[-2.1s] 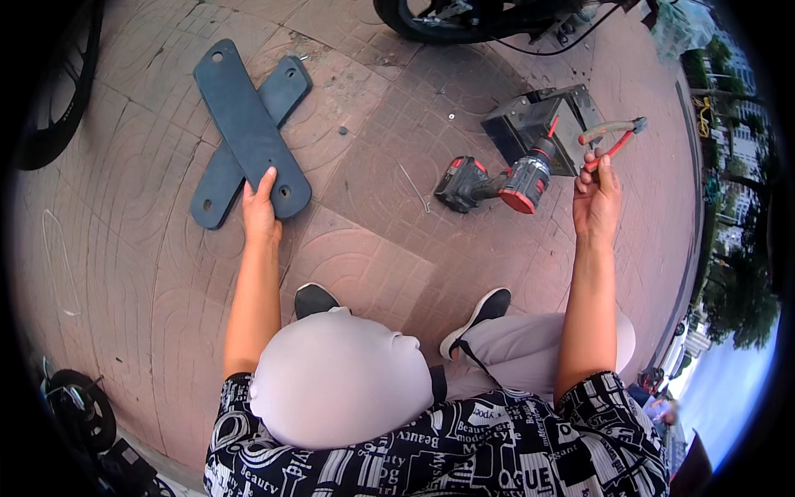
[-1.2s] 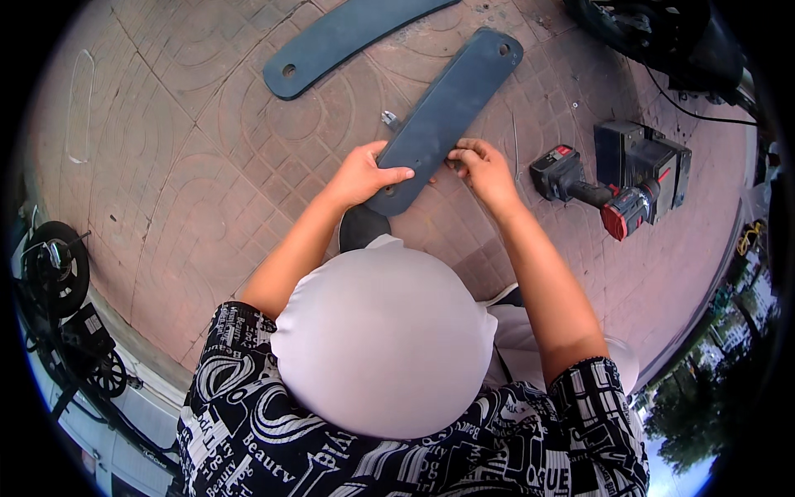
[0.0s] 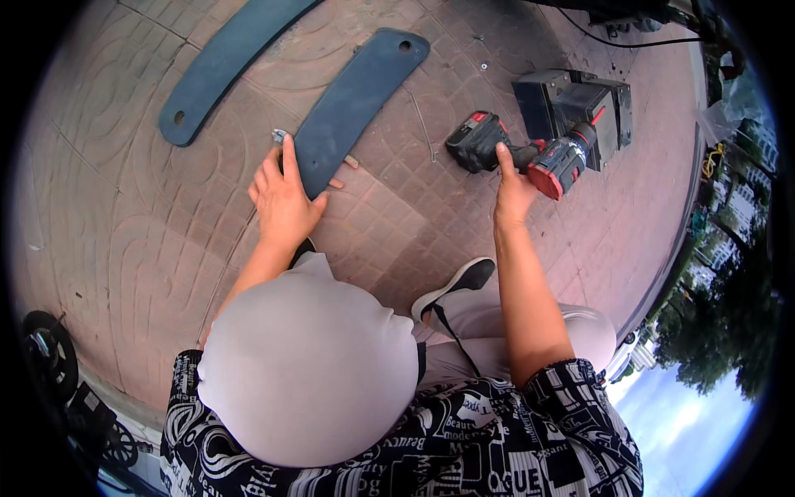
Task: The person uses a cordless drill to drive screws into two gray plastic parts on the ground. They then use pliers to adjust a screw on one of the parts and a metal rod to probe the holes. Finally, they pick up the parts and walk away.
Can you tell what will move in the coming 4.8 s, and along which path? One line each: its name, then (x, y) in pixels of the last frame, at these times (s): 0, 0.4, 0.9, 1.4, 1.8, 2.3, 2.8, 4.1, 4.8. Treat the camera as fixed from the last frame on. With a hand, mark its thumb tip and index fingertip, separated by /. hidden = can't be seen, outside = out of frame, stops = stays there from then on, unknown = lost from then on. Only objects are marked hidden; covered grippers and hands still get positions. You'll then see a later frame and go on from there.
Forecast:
red and black cordless drill: (528, 157) (514, 173) (407, 223) (395, 213) (392, 211) (348, 208) (352, 202) (341, 202) (355, 195)
left hand: (320, 193)/(287, 136) (321, 192)/(288, 137) (332, 193)/(301, 139) (334, 194)/(304, 139) stops
right hand: (502, 147)/(531, 143) (494, 162)/(510, 142) (402, 259)/(403, 242) (401, 248)/(406, 238) (398, 247)/(404, 239) (373, 241)/(390, 222) (377, 235)/(392, 222) (375, 218)/(398, 197) (375, 230)/(390, 217)

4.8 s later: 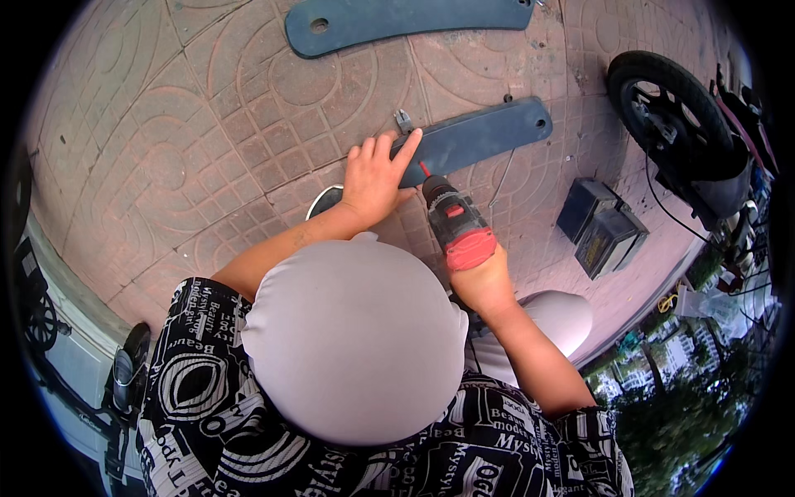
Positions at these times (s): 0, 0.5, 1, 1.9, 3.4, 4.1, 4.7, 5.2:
gray plastic cover plate: (471, 138) (473, 138) (473, 138) (469, 136) (565, 164) (547, 169) (591, 132) (540, 4)
red and black cordless drill: (458, 224) (453, 231) (453, 219) (452, 250) (563, 319) (532, 304) (579, 291) (557, 279)
left hand: (404, 191)/(420, 132) (403, 189)/(420, 131) (407, 189)/(419, 132) (403, 187)/(413, 129) (453, 182)/(516, 136) (463, 170)/(535, 128) (477, 126)/(531, 64) (462, 96)/outside
right hand: (444, 250)/(454, 243) (465, 245)/(482, 229) (454, 240)/(468, 229) (469, 253)/(472, 242) (514, 294)/(511, 275) (522, 282)/(534, 264) (526, 271)/(536, 255) (529, 260)/(541, 247)

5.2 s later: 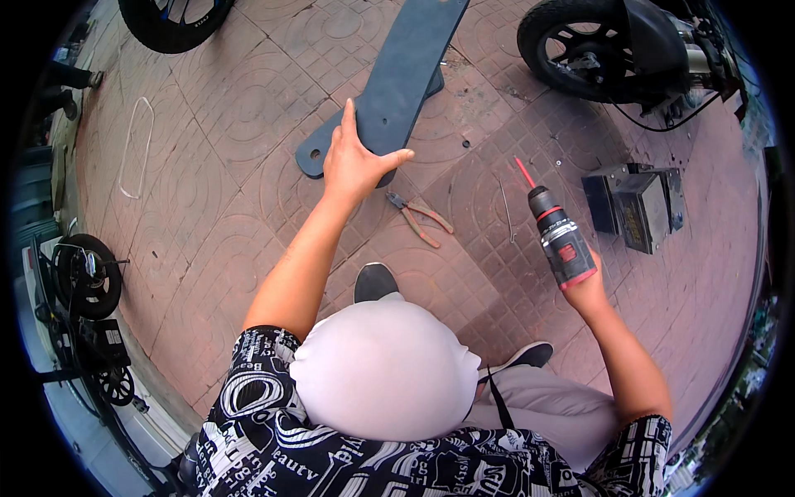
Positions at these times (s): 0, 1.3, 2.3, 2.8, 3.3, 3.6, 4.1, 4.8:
gray plastic cover plate: (407, 65) (443, 129) (450, 119) (420, 133) (407, 132) (415, 110) (413, 97) (467, 102)
red and black cordless drill: (564, 246) (608, 219) stops
thin metal rod: (506, 206) (506, 206) (506, 206) (496, 205) (420, 180) (439, 157) (441, 163) (445, 175)
left hand: (406, 153)/(344, 104) (422, 183)/(410, 165) (426, 181)/(430, 159) (408, 171)/(447, 168) (397, 169)/(439, 166) (407, 163)/(410, 146) (415, 164)/(403, 139) (432, 190)/(428, 159)
right hand: (554, 260)/(557, 241) (590, 232)/(599, 221) (503, 212)/(516, 205) (499, 221)/(508, 220) (438, 198)/(436, 186) (450, 184)/(446, 172) (459, 185)/(454, 171) (458, 194)/(455, 179)

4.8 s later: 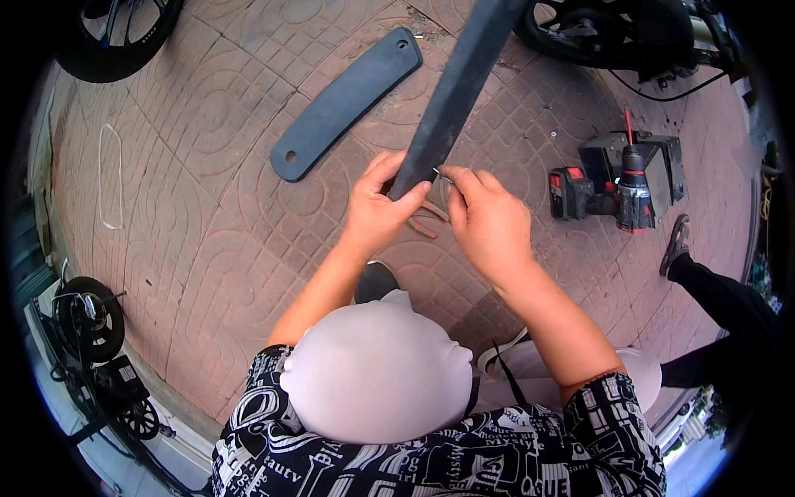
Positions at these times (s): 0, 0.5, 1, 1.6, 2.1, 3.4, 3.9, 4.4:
gray plastic cover plate: (458, 84) (531, 119) (511, 119) (513, 116) (466, 90) (451, 128) (448, 133) (438, 118)
thin metal rod: (441, 174) (443, 159) (439, 187) (450, 184) (477, 157) (464, 187) (470, 168) (453, 145)
left hand: (427, 187)/(419, 153) (456, 209)/(418, 140) (463, 231)/(431, 149) (466, 227)/(428, 144) (444, 193)/(387, 122) (416, 200)/(402, 188) (409, 185)/(400, 170) (321, 173)/(281, 128)
right hand: (456, 191)/(452, 174) (467, 181)/(461, 179) (465, 195)/(460, 185) (452, 198)/(449, 190) (459, 167)/(455, 165) (440, 196)/(437, 189) (449, 181)/(447, 177) (435, 164)/(441, 163)

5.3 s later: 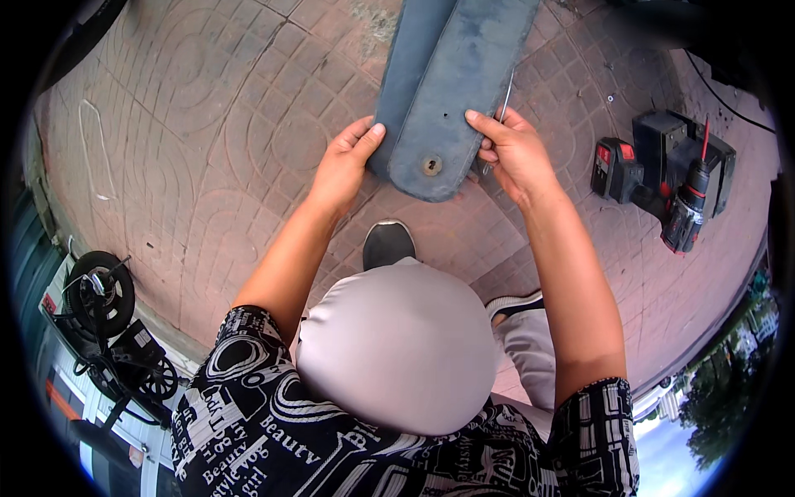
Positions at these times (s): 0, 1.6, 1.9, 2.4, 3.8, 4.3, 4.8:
gray plastic cover plate: (467, 72) (428, 58) (424, 63) (419, 65) (436, 82) (453, 95) (451, 103)
thin metal rod: (506, 102) (463, 110) (457, 117) (452, 154) (469, 148) (478, 171) (477, 173)
left hand: (381, 125)/(392, 121) (389, 175)/(378, 132) (390, 179)/(384, 137) (340, 179)/(368, 156) (406, 171)/(407, 156) (429, 154)/(425, 142) (429, 170)/(425, 148)
right hand: (470, 113)/(470, 112) (427, 112)/(444, 107) (420, 124)/(431, 117) (418, 112)/(430, 118) (435, 150)/(445, 140) (449, 170)/(456, 155) (448, 176)/(456, 158)

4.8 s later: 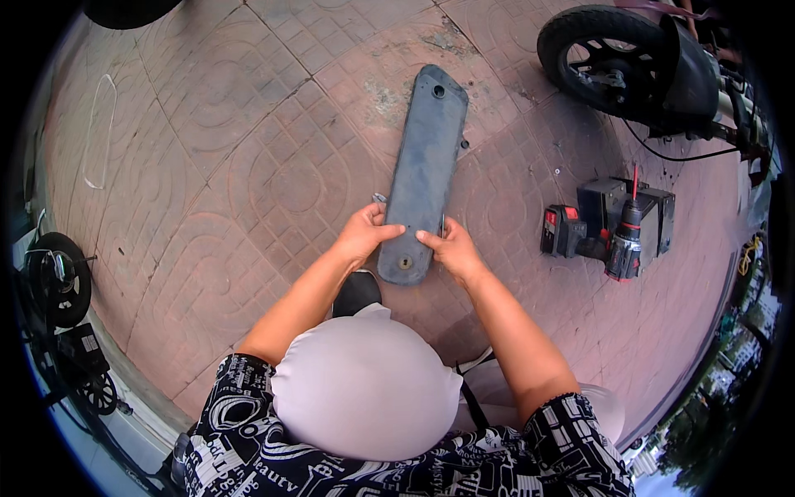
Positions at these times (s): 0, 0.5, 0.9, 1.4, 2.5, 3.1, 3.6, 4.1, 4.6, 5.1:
thin metal rod: (442, 231) (471, 213) (428, 239) (422, 231) (475, 194) (459, 178) (461, 178) (446, 191) (448, 220) (465, 233)
left hand: (402, 225)/(399, 208) (408, 230)/(406, 213) (409, 227)/(405, 212) (411, 228)/(407, 211) (414, 231)/(411, 213) (408, 232)/(408, 216) (406, 232)/(405, 215) (402, 231)/(402, 214) (404, 230)/(403, 214) (400, 194)/(401, 188)
right hand: (418, 231)/(425, 219) (462, 225)/(461, 229) (440, 253)/(433, 238) (437, 246)/(432, 232) (463, 205)/(471, 206) (449, 194)/(455, 194) (448, 195)/(454, 196) (433, 204)/(443, 209) (420, 229)/(428, 233) (438, 245)/(428, 232)

